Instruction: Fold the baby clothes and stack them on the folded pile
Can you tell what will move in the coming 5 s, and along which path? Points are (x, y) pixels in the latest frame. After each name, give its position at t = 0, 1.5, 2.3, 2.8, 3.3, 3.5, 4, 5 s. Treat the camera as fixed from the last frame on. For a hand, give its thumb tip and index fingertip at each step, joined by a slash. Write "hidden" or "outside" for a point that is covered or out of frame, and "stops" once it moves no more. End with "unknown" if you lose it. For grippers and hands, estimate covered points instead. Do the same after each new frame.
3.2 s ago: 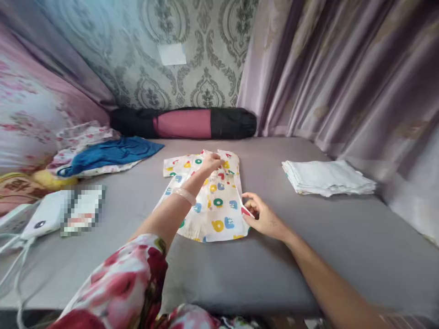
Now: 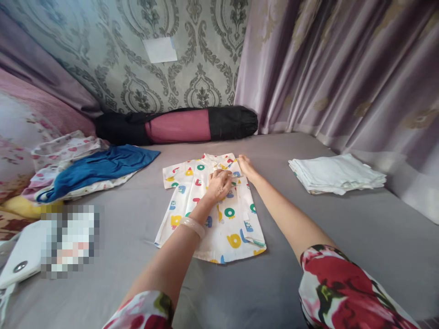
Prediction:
white baby shirt with colorful letters: (213, 207) (215, 206) (213, 206) (209, 208) (209, 205) (209, 206) (217, 208) (223, 205)
left hand: (230, 179)/(232, 175) (173, 215)/(171, 207) (169, 217)/(166, 223) (167, 214)/(166, 223) (166, 216)/(166, 223) (167, 215)/(167, 221) (177, 215)/(178, 220) (194, 228)/(199, 221)

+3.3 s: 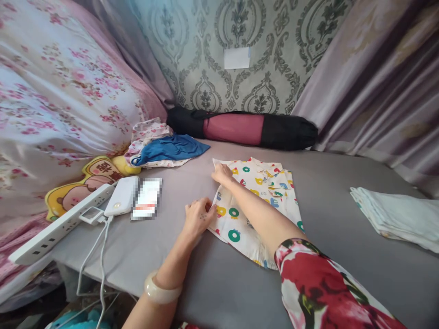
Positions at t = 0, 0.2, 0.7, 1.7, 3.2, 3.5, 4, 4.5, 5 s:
white baby shirt with colorful letters: (251, 208) (253, 209) (264, 214) stops
left hand: (214, 205)/(212, 211) (217, 204)/(215, 209) (231, 207)/(228, 212) (239, 224)/(243, 220) (238, 221)/(241, 218) (239, 224)/(243, 223) (241, 226)/(243, 229) stops
right hand: (216, 173)/(214, 169) (225, 165)/(223, 166) (252, 169)/(249, 165) (258, 175)/(270, 172) (250, 175)/(246, 172) (238, 170)/(243, 162) (239, 168)/(242, 164) (243, 165)/(247, 160) (240, 174)/(243, 167)

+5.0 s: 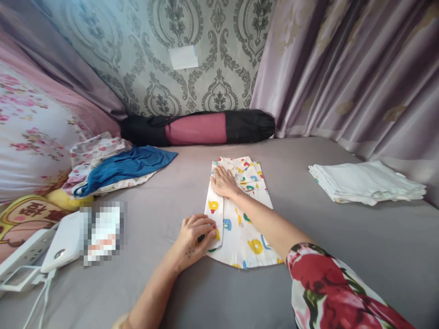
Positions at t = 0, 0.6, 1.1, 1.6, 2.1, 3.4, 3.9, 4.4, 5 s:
left hand: (215, 232)/(218, 233) (215, 233)/(218, 234) (216, 233)/(219, 234) (215, 233)/(218, 235) (216, 232)/(218, 234) (218, 234)/(210, 247) (216, 233)/(218, 231) (218, 236)/(222, 231) (200, 222)/(198, 220)
right hand: (212, 176)/(215, 168) (221, 174)/(222, 165) (222, 178)/(223, 169) (233, 170)/(234, 164) (240, 168)/(242, 162) (205, 202)/(206, 188) (219, 207)/(215, 193) (261, 224)/(253, 203) (280, 211)/(278, 211)

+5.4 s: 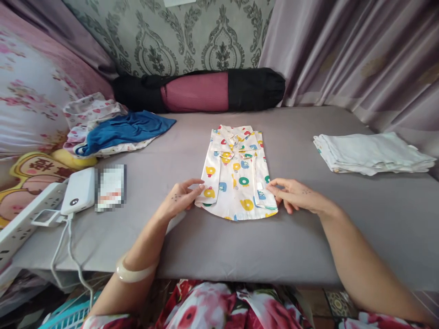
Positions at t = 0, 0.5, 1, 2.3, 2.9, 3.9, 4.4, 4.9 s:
white baby shirt with colorful letters: (237, 173) (237, 169) (236, 162) stops
left hand: (206, 186)/(205, 186) (201, 181)/(205, 187) (195, 175)/(202, 166) (226, 185)/(227, 170) (224, 183)/(225, 169) (218, 181)/(216, 167) (219, 182)/(217, 169) (230, 194)/(232, 183)
right hand: (266, 189)/(265, 193) (272, 185)/(268, 196) (277, 170)/(271, 175) (227, 194)/(223, 176) (234, 190)/(231, 175) (248, 186)/(247, 171) (248, 187)/(246, 172) (240, 196)/(234, 180)

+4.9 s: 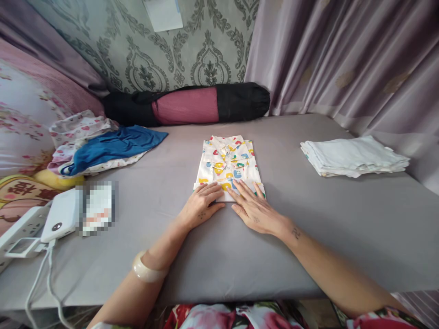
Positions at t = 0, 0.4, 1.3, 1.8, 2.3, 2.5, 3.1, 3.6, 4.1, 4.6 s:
white baby shirt with colorful letters: (229, 170) (229, 170) (228, 166) (230, 168) (230, 185) (230, 180) (228, 172) stops
left hand: (224, 205)/(226, 193) (223, 202)/(226, 198) (203, 193)/(214, 187) (199, 192)/(206, 190) (200, 199)/(200, 200) (203, 180)/(204, 178) (202, 160)/(204, 165) (203, 160)/(203, 161) (199, 164)/(199, 160) (224, 165)/(222, 157)
right hand: (234, 207)/(227, 191) (232, 208)/(226, 193) (260, 190)/(243, 178) (264, 191)/(249, 184) (262, 201)/(255, 199) (256, 184)/(251, 182) (253, 161)/(254, 166) (254, 159)/(254, 161) (254, 159)/(255, 158) (228, 167)/(226, 158)

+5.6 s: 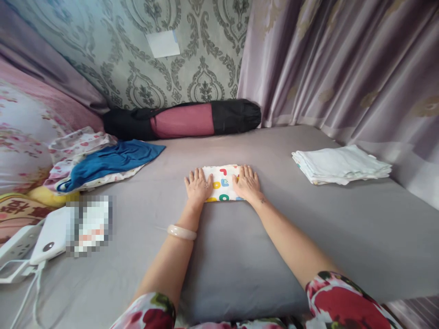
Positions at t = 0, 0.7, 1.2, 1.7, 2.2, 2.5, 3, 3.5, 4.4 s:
left hand: (210, 175)/(202, 169) (211, 175)/(203, 168) (213, 175)/(208, 166) (221, 179)/(218, 170) (213, 176)/(215, 168) (210, 174)/(212, 170) (177, 168)/(178, 167) stops
right hand: (235, 176)/(241, 167) (233, 175)/(240, 167) (231, 174)/(236, 165) (225, 178)/(227, 168) (220, 178)/(219, 168) (219, 179)/(219, 169) (209, 180)/(212, 171) (208, 182)/(211, 172) (195, 179)/(200, 169)

